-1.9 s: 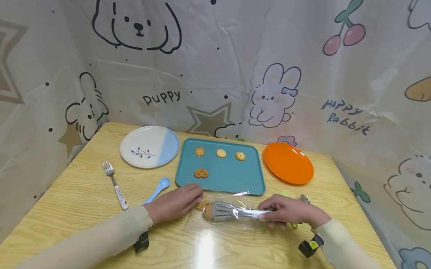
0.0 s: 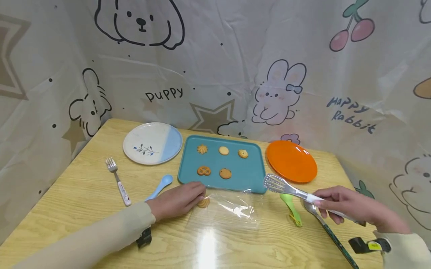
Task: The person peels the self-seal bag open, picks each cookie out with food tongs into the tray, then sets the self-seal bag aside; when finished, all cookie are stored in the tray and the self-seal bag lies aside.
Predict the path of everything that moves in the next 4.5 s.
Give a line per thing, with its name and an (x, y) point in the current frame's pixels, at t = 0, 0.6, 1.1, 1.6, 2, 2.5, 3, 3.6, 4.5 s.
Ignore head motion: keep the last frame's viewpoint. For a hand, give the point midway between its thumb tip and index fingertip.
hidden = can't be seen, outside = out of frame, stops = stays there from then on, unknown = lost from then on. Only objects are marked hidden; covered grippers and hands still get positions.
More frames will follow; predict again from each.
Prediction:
metal food tongs with white grip: (308, 197) (285, 216) (253, 211) (248, 210) (250, 214) (295, 226) (302, 195) (281, 187) hidden
golden swirl cookie: (203, 202) (203, 202) (203, 202) (203, 202) (207, 205) (248, 210) (261, 174) (242, 174) (243, 175)
right hand: (310, 204) (291, 221) (259, 217) (254, 216) (257, 219) (302, 232) (304, 201) (282, 193) unknown

